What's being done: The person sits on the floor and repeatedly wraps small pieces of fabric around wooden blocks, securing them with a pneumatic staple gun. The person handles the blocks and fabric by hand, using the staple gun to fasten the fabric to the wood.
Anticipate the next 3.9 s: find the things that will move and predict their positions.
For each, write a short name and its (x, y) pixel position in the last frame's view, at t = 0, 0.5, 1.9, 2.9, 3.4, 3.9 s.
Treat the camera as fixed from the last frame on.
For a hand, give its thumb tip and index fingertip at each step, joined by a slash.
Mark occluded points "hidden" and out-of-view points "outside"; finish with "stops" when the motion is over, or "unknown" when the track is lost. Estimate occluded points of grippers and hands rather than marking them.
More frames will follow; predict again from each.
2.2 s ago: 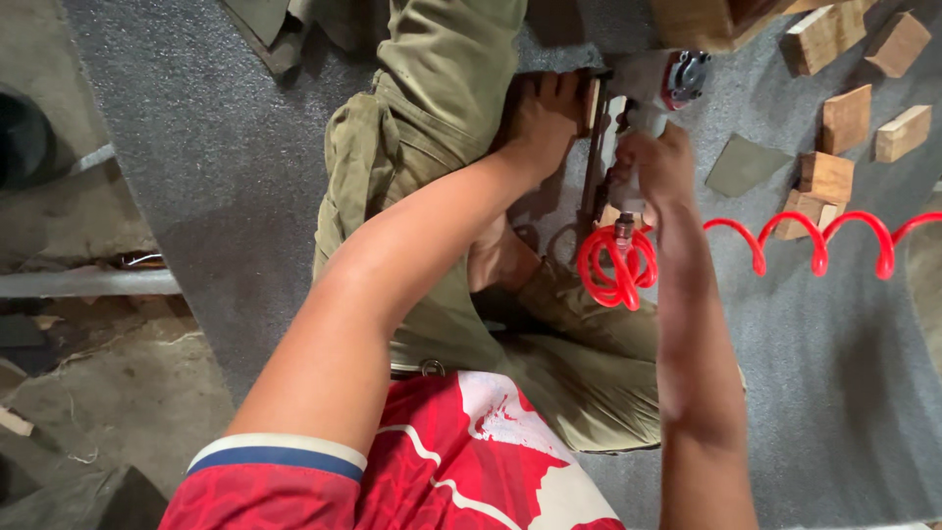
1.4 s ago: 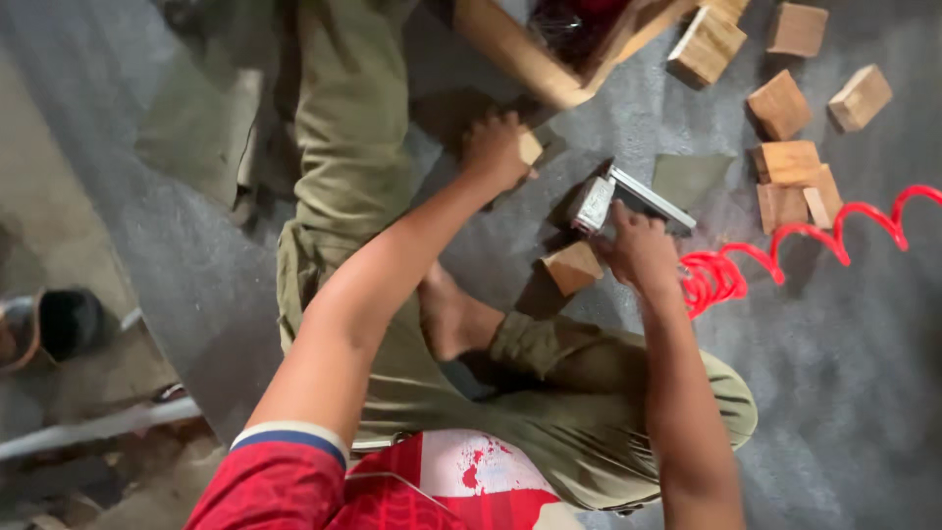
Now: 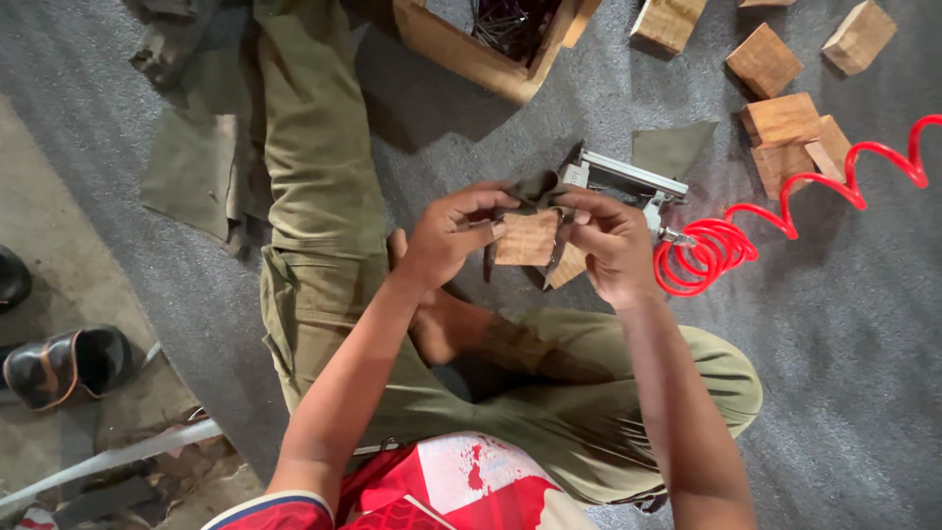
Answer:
pneumatic staple gun: (621, 188) (621, 188) (621, 188) (541, 149) (538, 160) (529, 156)
red coiled air hose: (704, 255) (704, 255) (704, 255) (601, 293) (585, 300) (579, 295)
wooden block wrapped in olive fabric: (525, 234) (525, 257) (517, 210) (505, 178) stops
left hand: (500, 228)/(512, 207) (500, 235)/(508, 234) (513, 188)/(501, 186) (481, 169)/(476, 168) (488, 173)/(481, 166) (503, 200)/(484, 178)
right hand: (568, 231)/(565, 202) (564, 239)/(551, 224) (564, 212)/(586, 161) (546, 177)/(552, 173) (539, 181)/(543, 184) (531, 181)/(536, 184)

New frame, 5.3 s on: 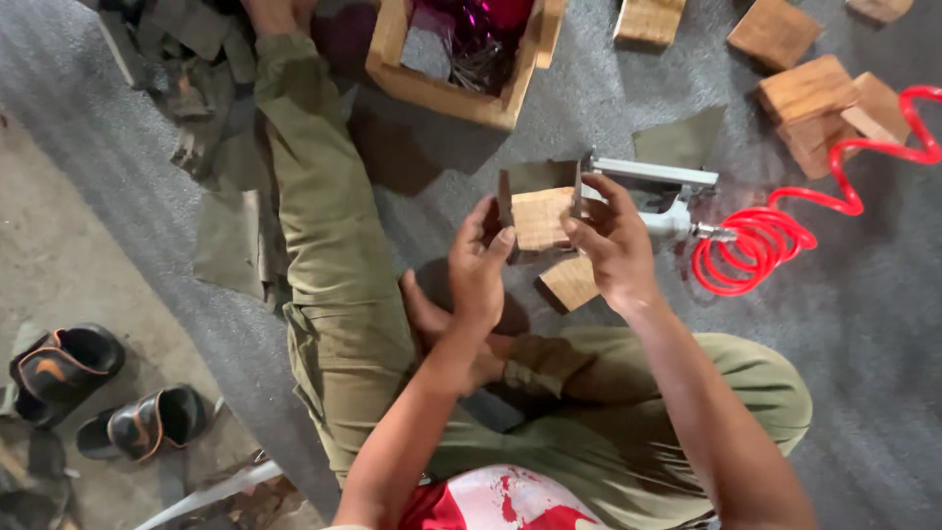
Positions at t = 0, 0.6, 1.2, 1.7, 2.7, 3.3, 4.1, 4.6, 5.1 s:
wooden block wrapped in olive fabric: (540, 215) (542, 252) (542, 270) (547, 277) (557, 290) (566, 286) (546, 282) (485, 259) (505, 271)
left hand: (506, 232)/(494, 200) (511, 262)/(513, 238) (510, 269)/(512, 265) (513, 278)/(514, 284) (541, 290)/(549, 267) (555, 310)/(547, 267) (521, 291)/(522, 268) (469, 237)/(479, 228) (481, 261)/(494, 242)
right hand: (568, 227)/(577, 184) (577, 254)/(576, 226) (579, 265)/(583, 216) (592, 267)/(601, 253) (601, 303)/(609, 316) (635, 298)/(630, 290) (580, 285)/(614, 215) (517, 284)/(521, 216) (523, 283)/(534, 215)

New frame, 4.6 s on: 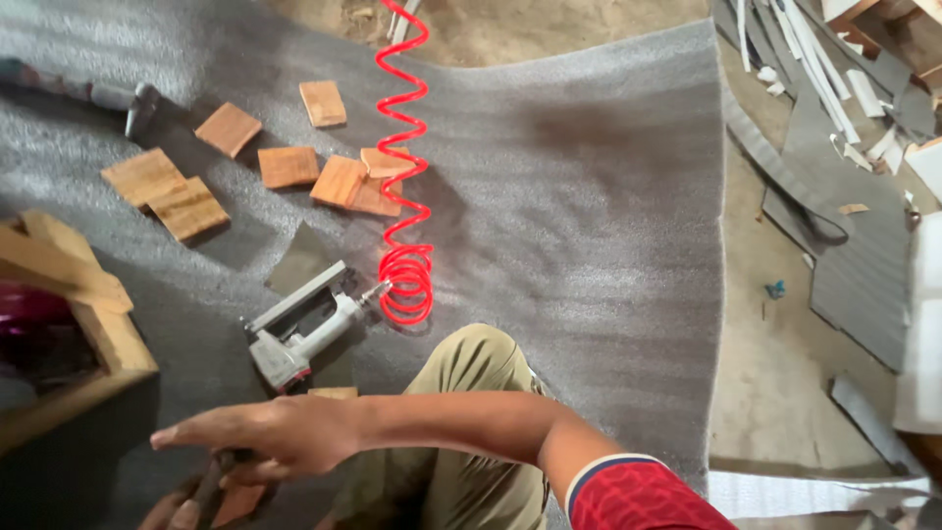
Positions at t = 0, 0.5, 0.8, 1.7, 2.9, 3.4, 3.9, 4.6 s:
pneumatic staple gun: (302, 336) (302, 336) (302, 336) (272, 325) (268, 395) (266, 397) (264, 402) (272, 393)
red coiled air hose: (406, 283) (406, 283) (406, 283) (406, 347) (374, 444) (376, 446) (374, 448) (385, 443)
wooden block wrapped in olive fabric: (228, 489) (234, 485) (255, 467) (126, 482) (138, 488) (149, 478) (128, 495) (139, 463)
left hand: (216, 481)/(227, 459) (219, 497)/(222, 468) (237, 476)/(207, 501) (121, 485)/(124, 483) (147, 486)/(131, 492) (157, 480)/(152, 480) (137, 496)/(133, 494) (163, 478)/(111, 472)
right hand: (236, 491)/(172, 446) (240, 485)/(180, 435) (252, 449)/(214, 407) (307, 344)/(297, 333) (313, 428)/(303, 429) (308, 431)/(302, 432) (308, 435)/(293, 433) (320, 427)/(307, 424)

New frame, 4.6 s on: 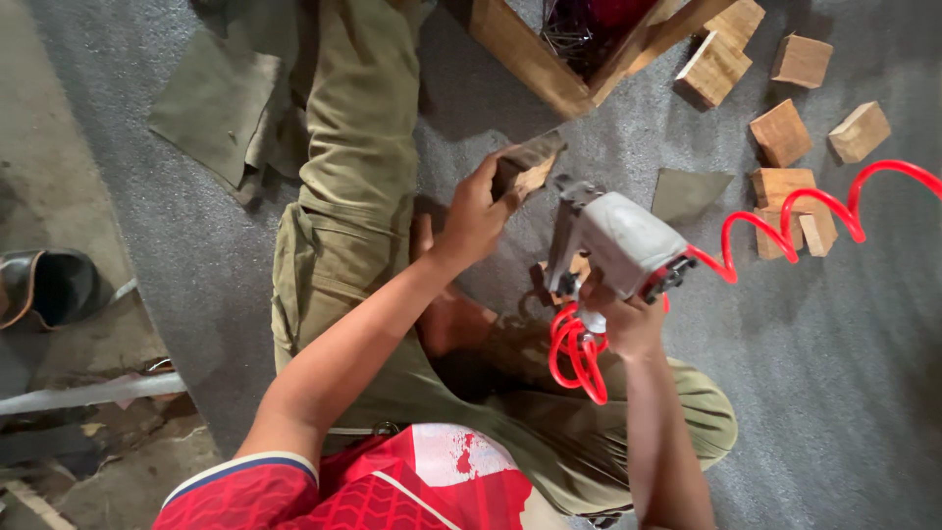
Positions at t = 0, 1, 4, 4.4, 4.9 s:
pneumatic staple gun: (618, 246) (597, 250) (709, 282) stops
red coiled air hose: (578, 350) (564, 357) hidden hidden (778, 341)
yellowish wooden block: (712, 69) (712, 69) (695, 90) (671, 179) (681, 197)
olive fabric piece: hidden hidden (284, 14) (224, 68) (541, 193)
left hand: (521, 189)/(518, 150) (531, 207)/(530, 160) (237, 13)/(225, 12) (179, 21)/(193, 40) (510, 168)/(502, 190)
right hand: (595, 296)/(596, 285) (577, 295)/(577, 286) (665, 107)/(707, 83) (646, 192)/(691, 161) (646, 202)/(693, 180)

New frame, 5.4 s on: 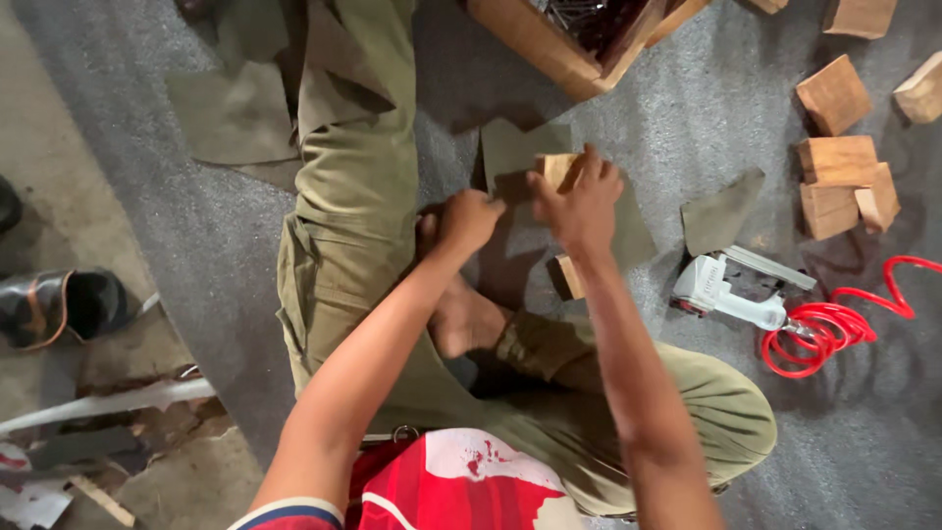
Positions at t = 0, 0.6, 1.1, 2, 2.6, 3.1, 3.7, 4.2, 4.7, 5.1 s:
pneumatic staple gun: (733, 287) (733, 287) (733, 287) (733, 287) (733, 287) (684, 257) (492, 176) (510, 177) (651, 196) (572, 180)
red coiled air hose: (814, 336) (814, 336) (814, 336) (814, 336) (814, 336) (784, 386) (593, 318) (600, 318) (646, 335) (600, 317)
yellowish wooden block: (559, 174) (518, 165) (520, 176) (522, 169) (530, 172) (524, 176) (525, 180) (530, 183) (528, 180) (516, 185)
olive fabric piece: (518, 155) (509, 140) (532, 142) (544, 149) (552, 155) (544, 166) hidden hidden (549, 167) (503, 213)
left hand: (509, 194)/(493, 204) (488, 167)/(485, 168) (497, 162)/(491, 159) (512, 155)/(512, 140) (522, 185)/(522, 140) (516, 198)/(518, 157) (529, 204)/(527, 163) (522, 211)/(528, 167) (530, 207)/(509, 143) (500, 208)/(488, 151)
right hand: (530, 179)/(590, 146) (483, 158)/(546, 127) (519, 197)/(538, 141) (495, 194)/(536, 169) (724, 322)/(737, 271) (706, 275)/(715, 257) (574, 151)/(567, 195) (576, 157)/(568, 195) (701, 198)/(665, 226) (597, 177)/(579, 215)

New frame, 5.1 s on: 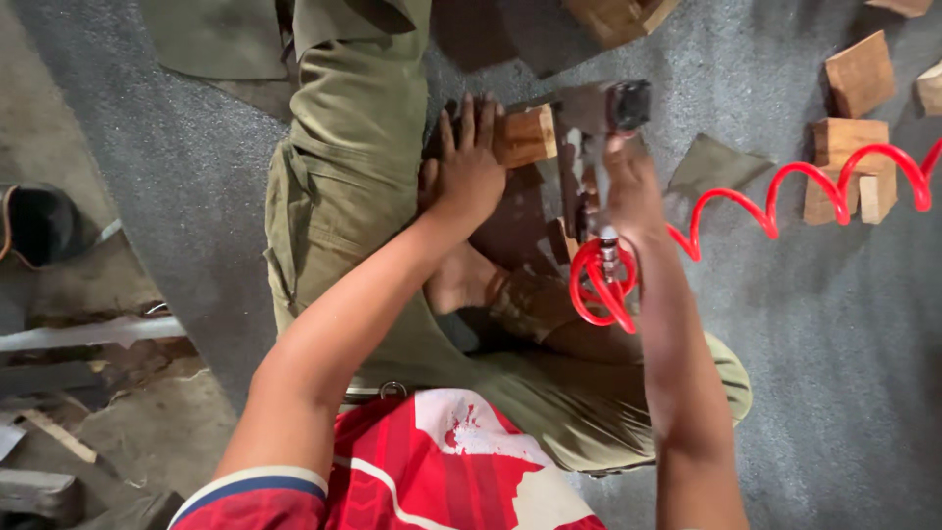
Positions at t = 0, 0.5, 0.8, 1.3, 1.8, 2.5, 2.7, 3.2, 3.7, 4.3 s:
pneumatic staple gun: (601, 132) (578, 129) (566, 136) (592, 134) (706, 175) (717, 187) stops
red coiled air hose: (603, 283) (581, 278) (572, 287) (588, 293) (759, 293) (778, 275) stops
yellowish wooden block: (525, 135) (529, 135) (521, 138) (537, 132) (528, 147) (517, 184) (508, 189) (505, 186) (502, 183) (510, 176)
olive fabric piece: (508, 165) (515, 142) (520, 129) (527, 105) (555, 128) (540, 144) (535, 158) (528, 163) (517, 160) (527, 150)
left hand: (506, 160)/(500, 94) (508, 148)/(503, 94) (500, 162)/(492, 111) (509, 163)/(486, 124) (515, 131)/(532, 76) (512, 177)/(557, 160) (483, 195)/(536, 162) (538, 158)/(558, 116) (521, 155)/(523, 139) (527, 146)/(528, 129)
right hand: (617, 135)/(589, 175) (592, 124)/(579, 161) (589, 134)/(571, 172) (611, 143)/(593, 167) (673, 200)/(708, 187) (540, 173)/(566, 165) (535, 180)/(566, 161) (546, 166)/(551, 158) (518, 170)/(526, 157) (531, 158)/(532, 149)

